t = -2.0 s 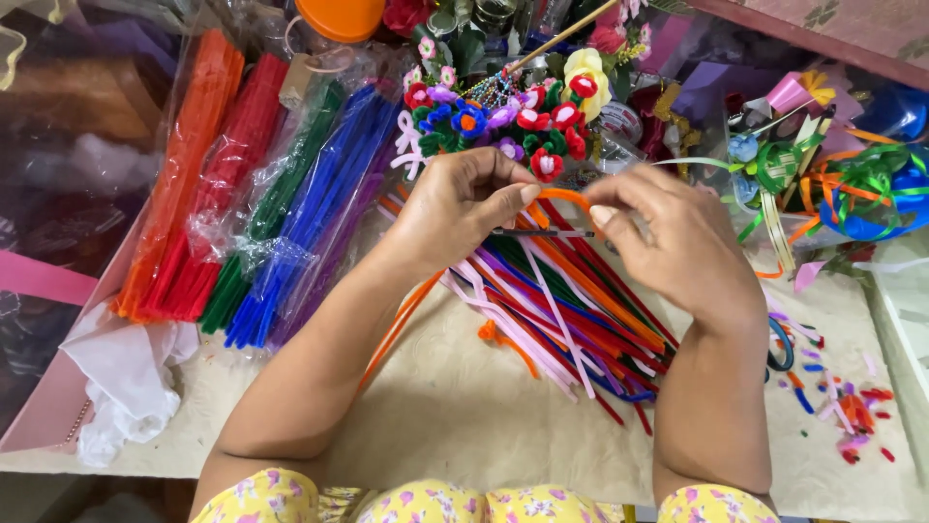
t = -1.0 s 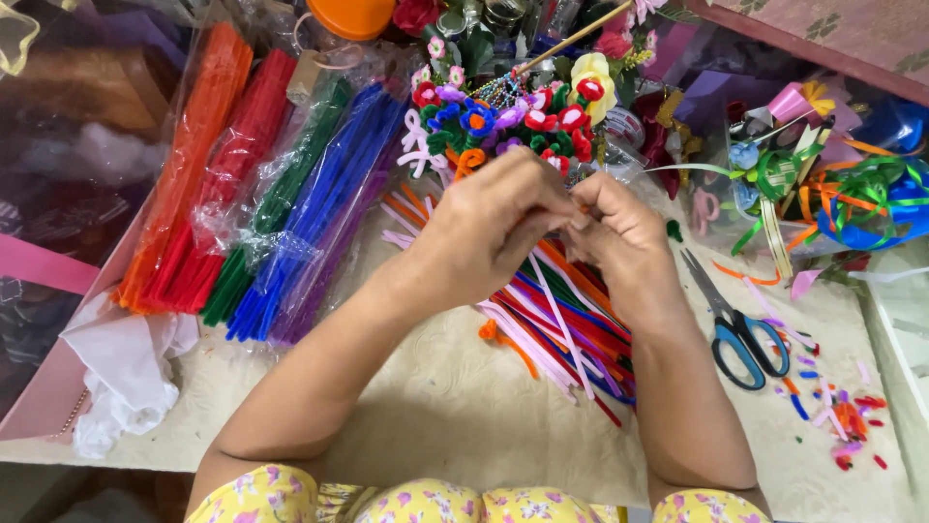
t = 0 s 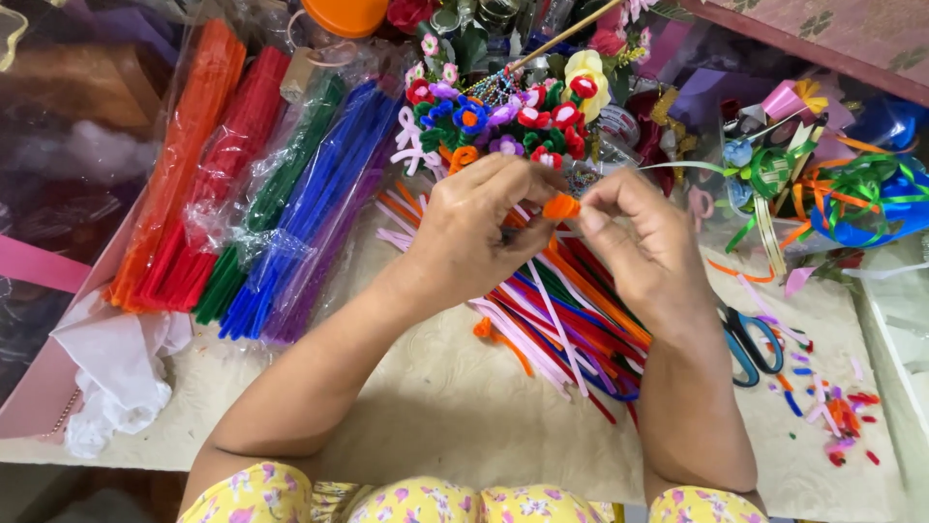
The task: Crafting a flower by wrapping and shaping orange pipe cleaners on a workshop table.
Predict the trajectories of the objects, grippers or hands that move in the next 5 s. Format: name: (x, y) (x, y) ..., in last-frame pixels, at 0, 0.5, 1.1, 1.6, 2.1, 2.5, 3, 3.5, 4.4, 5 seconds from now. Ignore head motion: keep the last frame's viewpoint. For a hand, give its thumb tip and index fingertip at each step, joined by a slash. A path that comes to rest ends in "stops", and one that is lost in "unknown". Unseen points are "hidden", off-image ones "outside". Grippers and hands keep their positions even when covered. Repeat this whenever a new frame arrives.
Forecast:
left hand: (553, 211)/(544, 204) (553, 207)/(566, 205) (572, 211)/(578, 191) (552, 209)/(571, 200) (565, 208)/(574, 196) (560, 204)/(574, 189) (565, 216)/(575, 200) (558, 208)/(559, 196) (561, 193)/(568, 184) (568, 201)/(567, 185)
right hand: (586, 213)/(577, 218) (591, 211)/(575, 219) (597, 206)/(579, 208) (593, 215)/(575, 230) (586, 212)/(574, 221) (590, 206)/(578, 219) (579, 206)/(585, 201) (578, 202)/(573, 213) (572, 199)/(571, 208) (578, 196)/(573, 200)

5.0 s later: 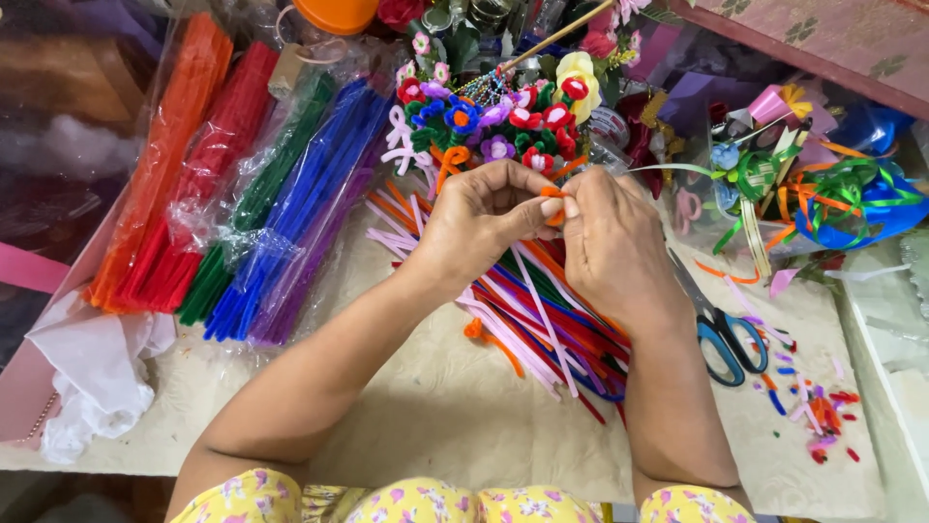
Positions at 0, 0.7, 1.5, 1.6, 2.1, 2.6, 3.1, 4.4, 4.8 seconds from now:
orange pipe cleaner flower: (553, 203) (562, 208) (536, 289) (537, 289) (552, 301) (564, 275) (557, 244) (554, 253) (554, 264)
left hand: (562, 203)/(560, 187) (556, 195)/(553, 194) (535, 281)/(534, 274) (533, 282)/(533, 274) (544, 304)/(551, 289) (566, 269)/(569, 259) (552, 231)/(549, 233) (559, 237)/(566, 233) (562, 248)/(570, 246)
right hand: (571, 198)/(566, 202) (589, 209)/(585, 200) (544, 293)/(538, 282) (549, 293)/(544, 286) (564, 295)/(555, 309) (582, 260)/(574, 277) (576, 241)/(566, 247) (575, 248)/(560, 254) (571, 254)/(552, 271)

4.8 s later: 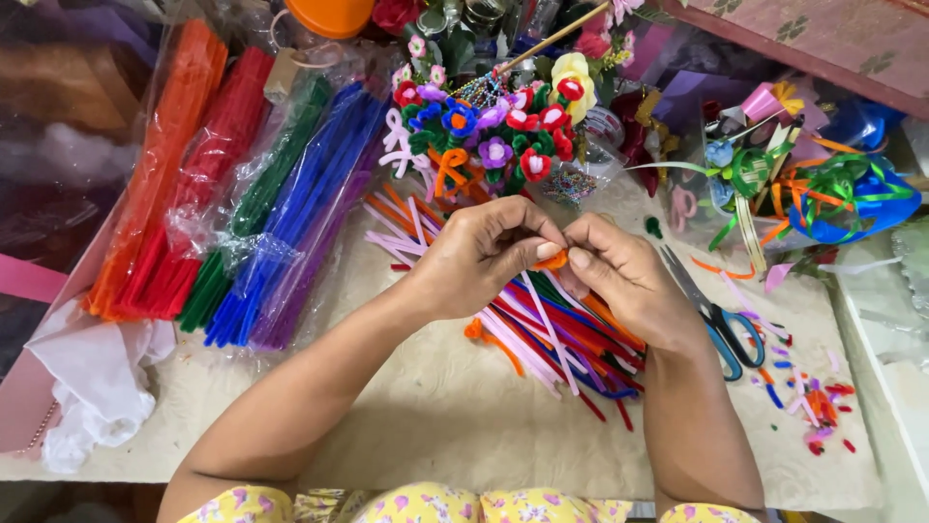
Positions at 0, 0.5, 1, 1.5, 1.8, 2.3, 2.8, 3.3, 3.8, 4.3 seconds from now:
left hand: (559, 245)/(567, 243) (551, 241)/(558, 241) (554, 248)/(558, 249) (553, 247)/(553, 246) (553, 240)/(559, 239) (557, 237)/(560, 236) (540, 260)/(547, 246) (553, 262)/(549, 260) (550, 249)/(545, 239) (558, 235)/(564, 224)
right hand: (568, 250)/(550, 267) (572, 250)/(561, 258) (566, 261)/(553, 273) (567, 258)/(554, 269) (562, 255)/(553, 276) (569, 247)/(561, 251) (561, 259)/(552, 267) (567, 261)/(560, 274) (562, 256)/(560, 255) (572, 244)/(568, 241)

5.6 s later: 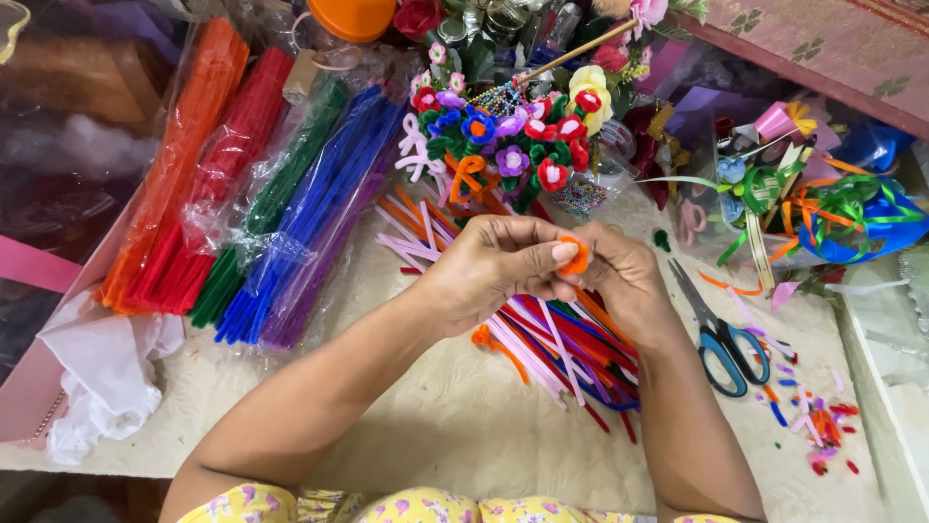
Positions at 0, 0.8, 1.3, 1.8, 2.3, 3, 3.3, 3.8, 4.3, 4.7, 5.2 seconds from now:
orange pipe cleaner flower: (573, 257) (598, 279) (599, 285) (578, 267) (569, 246) (578, 257) (570, 257) (561, 254) (531, 287) (522, 304) (519, 302)
left hand: (569, 249)/(581, 247) (576, 292)/(590, 279) (580, 278)/(606, 268) (579, 266)/(583, 258) (578, 243)/(579, 232) (562, 226)/(586, 232) (568, 262)/(581, 242) (552, 261)/(557, 243) (525, 284)/(529, 270) (520, 298)/(522, 285) (507, 311)/(514, 292)
right hand: (576, 247)/(561, 260) (626, 253)/(609, 236) (626, 262)/(615, 252) (603, 255)/(595, 267) (577, 248)/(561, 246) (582, 250)/(562, 253) (570, 256)/(556, 251) (571, 259)/(572, 262) (551, 284)/(541, 287) (537, 299)/(528, 300) (538, 302)/(532, 309)

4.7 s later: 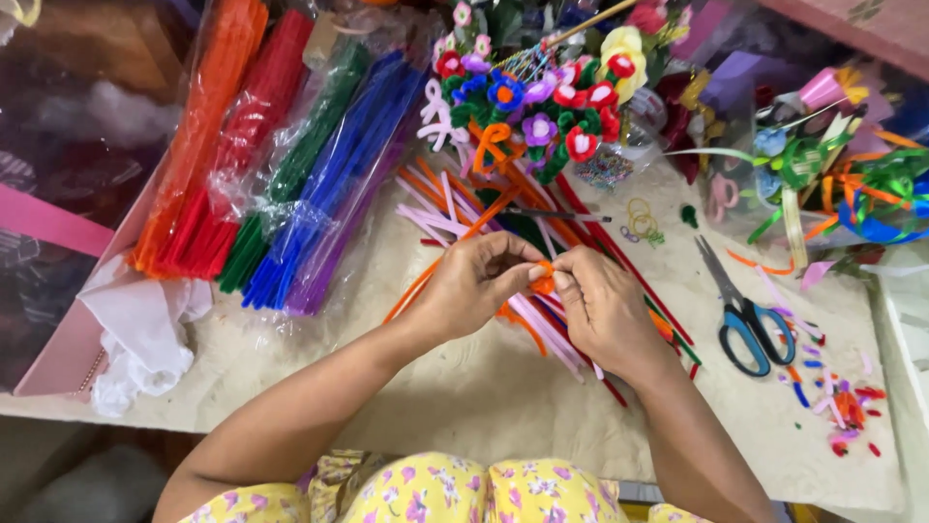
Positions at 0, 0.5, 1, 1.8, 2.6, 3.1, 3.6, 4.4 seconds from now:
orange pipe cleaner flower: (544, 278) (541, 275) (535, 265) (515, 264) hidden hidden hidden hidden
long orange pipe cleaner: (427, 278) (427, 278) (427, 278) (419, 284) (523, 226) (543, 232) (592, 226) (585, 222)
long orange pipe cleaner: (421, 278) (421, 278) (421, 278) (414, 277) (514, 228) (504, 234) (516, 226) (495, 210)
left hand: (542, 272)/(545, 258) (529, 284)/(537, 265) (538, 264)/(547, 249) (473, 203)/(474, 184) (488, 253)/(485, 245) (484, 241)/(484, 236) (504, 246)/(499, 226) (468, 227)/(471, 229)
right hand: (560, 273)/(550, 274) (561, 276)/(554, 283) (552, 272)/(538, 284) (539, 282)/(537, 287) (534, 260)/(516, 224) (588, 241)/(590, 241) (591, 237)/(592, 229) (585, 238)/(589, 228)

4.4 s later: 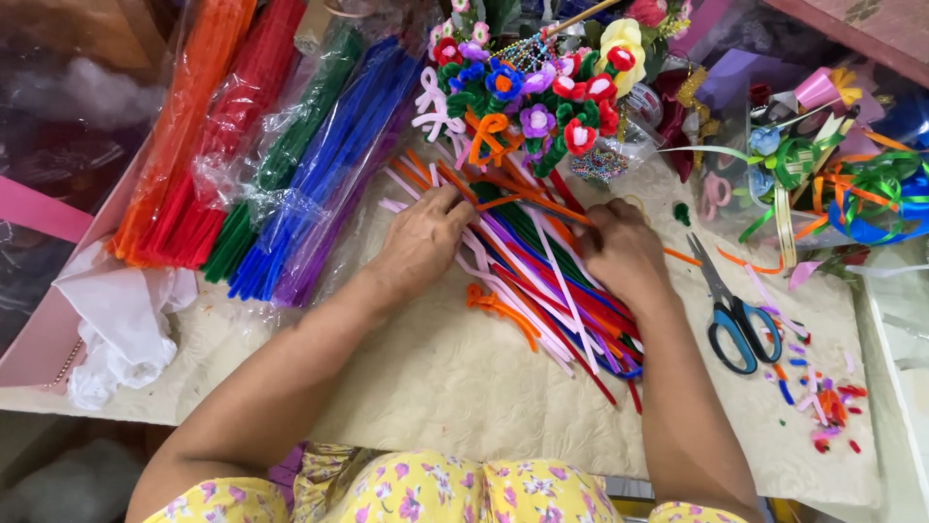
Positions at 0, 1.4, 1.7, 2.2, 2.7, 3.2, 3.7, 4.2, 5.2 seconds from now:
long orange pipe cleaner: (581, 218) (563, 261) (566, 256) (583, 254) (580, 231) (563, 233) (580, 198) (560, 232) (587, 230)
long orange pipe cleaner: (491, 203) hidden hidden (398, 259) stops
ballpoint pen: hidden (494, 231) (493, 234) (506, 264) (512, 263) (562, 272) (604, 210) (588, 205) (611, 262)
left hand: (462, 220)/(465, 222) (488, 228)/(499, 198) (489, 230)/(493, 191) (503, 257)/(512, 235) (510, 276)/(517, 243) (541, 258)/(549, 216) (577, 208)/(578, 174) (569, 203)/(570, 177) (590, 238)/(598, 195)
right hand: (579, 234)/(584, 224) (583, 259)/(572, 258) (588, 257)/(577, 259) (600, 254)/(587, 249) (592, 231)/(582, 228) (573, 220)/(556, 224) (556, 229)/(552, 241) (551, 268)/(552, 278) (588, 223)/(571, 235)

